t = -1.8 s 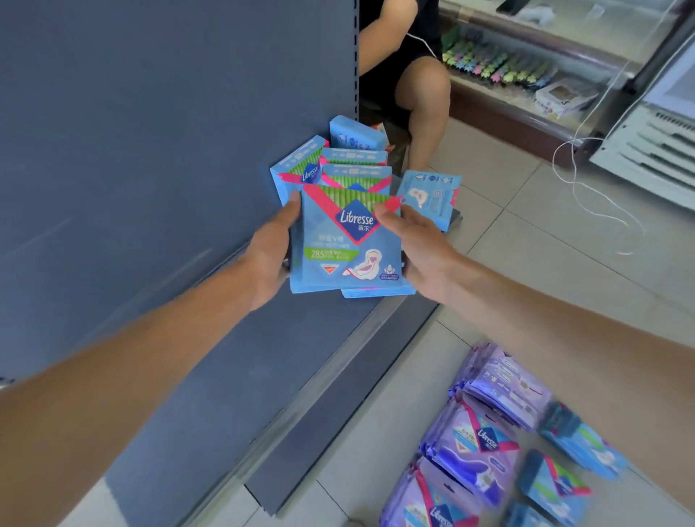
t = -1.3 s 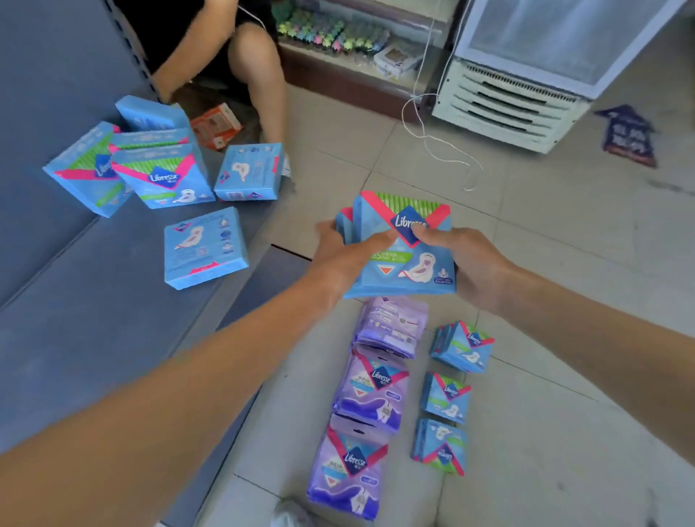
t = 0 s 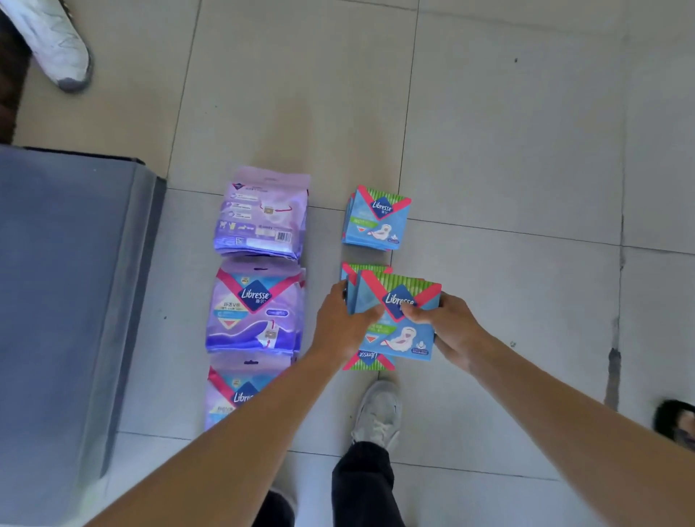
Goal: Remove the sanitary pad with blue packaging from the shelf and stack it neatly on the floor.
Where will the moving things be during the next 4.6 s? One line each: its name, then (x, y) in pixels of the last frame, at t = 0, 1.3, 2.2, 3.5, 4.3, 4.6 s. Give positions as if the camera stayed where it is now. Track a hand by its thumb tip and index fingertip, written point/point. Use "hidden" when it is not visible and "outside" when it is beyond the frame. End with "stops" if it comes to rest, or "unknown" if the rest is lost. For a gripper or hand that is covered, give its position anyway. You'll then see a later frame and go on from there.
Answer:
blue sanitary pad pack: (352, 293) (327, 295) hidden hidden hidden hidden
blue sanitary pad pack: (396, 315) (368, 292) (372, 282) stops
left hand: (383, 310)/(366, 291) (316, 309)/(313, 280) unknown
right hand: (398, 309)/(401, 301) (367, 265)/(381, 255) unknown

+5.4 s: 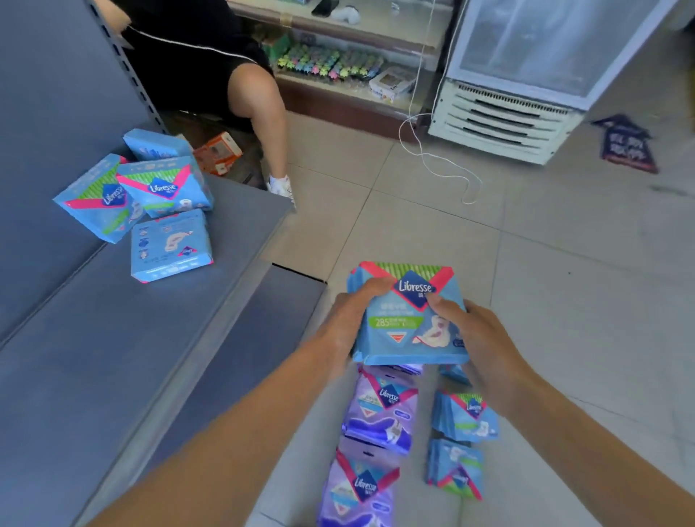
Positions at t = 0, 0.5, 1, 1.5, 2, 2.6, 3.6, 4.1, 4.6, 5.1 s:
blue sanitary pad pack: (356, 304) (522, 478) (480, 493) (454, 463) (449, 457) hidden hidden hidden hidden hidden
blue sanitary pad pack: (409, 314) (556, 508) outside (474, 487) (467, 481) (473, 479) hidden hidden (470, 470) (470, 470)
blue sanitary pad pack: (170, 246) (170, 246) (170, 246) (170, 246) (170, 246) (170, 246) (170, 246) (186, 251) (168, 270) (291, 350)
blue sanitary pad pack: (165, 186) (165, 186) (165, 186) (165, 186) (165, 186) (165, 186) (165, 186) (161, 187) (181, 177) (393, 372)
left hand: (401, 280)/(399, 297) (575, 511)/(524, 468) (519, 516)/(486, 494) (479, 479)/(457, 471) (469, 471)/(449, 459) (460, 489)/(451, 455) (159, 254)/(122, 244) (179, 244)/(137, 252) (137, 287)/(119, 264) (261, 392)/(270, 364)
right hand: (425, 298)/(418, 310) (590, 520)/(573, 498) outside/(512, 514) (486, 489)/(487, 481) (474, 478)/(478, 472) (500, 482)/(506, 466) (220, 268)/(227, 240) (183, 179)/(169, 140) (171, 173)/(182, 160) (410, 332)/(375, 343)

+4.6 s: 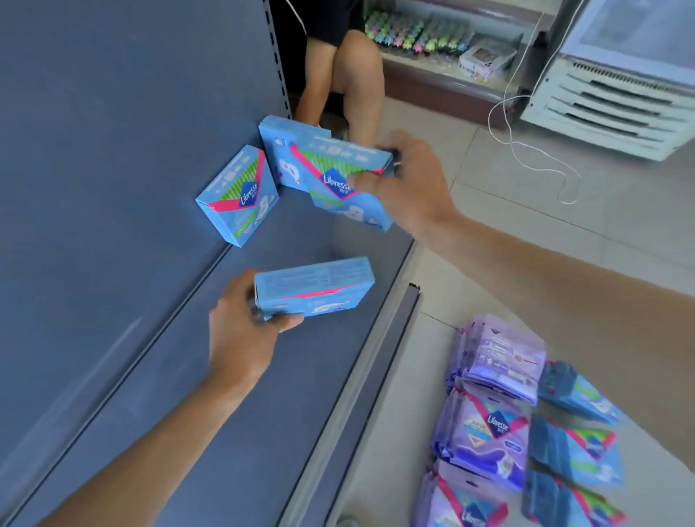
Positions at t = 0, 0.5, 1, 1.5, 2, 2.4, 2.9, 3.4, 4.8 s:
blue sanitary pad pack: (314, 288) (558, 457) outside outside outside outside outside outside hidden
blue sanitary pad pack: (342, 181) outside hidden outside outside outside outside outside hidden
left hand: (299, 315)/(284, 288) (519, 496)/(574, 482) outside outside outside outside outside outside (235, 262)/(219, 226)
right hand: (351, 180)/(367, 165) outside outside outside outside outside outside outside (367, 262)/(374, 240)

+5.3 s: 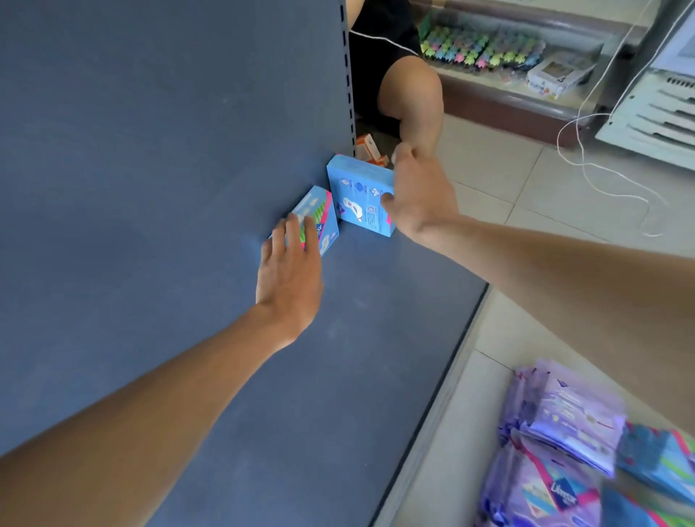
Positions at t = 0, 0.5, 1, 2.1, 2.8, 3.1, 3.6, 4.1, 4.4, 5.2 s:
blue sanitary pad pack: (314, 221) (322, 240) (417, 284) outside outside outside outside hidden hidden hidden
blue sanitary pad pack: (362, 195) (383, 213) (481, 256) outside outside outside outside outside outside outside
left hand: (307, 277)/(302, 220) (316, 247)/(300, 232) (412, 250)/(404, 251) outside outside outside outside outside outside outside
right hand: (391, 187)/(400, 157) (387, 207)/(405, 197) (471, 303)/(494, 271) outside outside outside outside outside outside outside

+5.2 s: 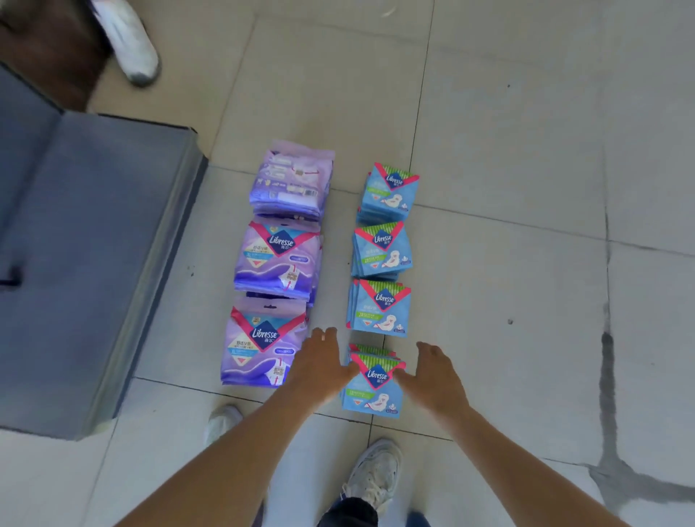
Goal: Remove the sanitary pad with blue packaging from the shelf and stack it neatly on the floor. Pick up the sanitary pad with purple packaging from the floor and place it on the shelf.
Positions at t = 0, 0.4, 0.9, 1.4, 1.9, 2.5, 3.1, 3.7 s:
left hand: (359, 358)/(335, 328) (269, 193)/(254, 147) unknown
right hand: (396, 367)/(415, 349) (349, 213)/(388, 183) unknown

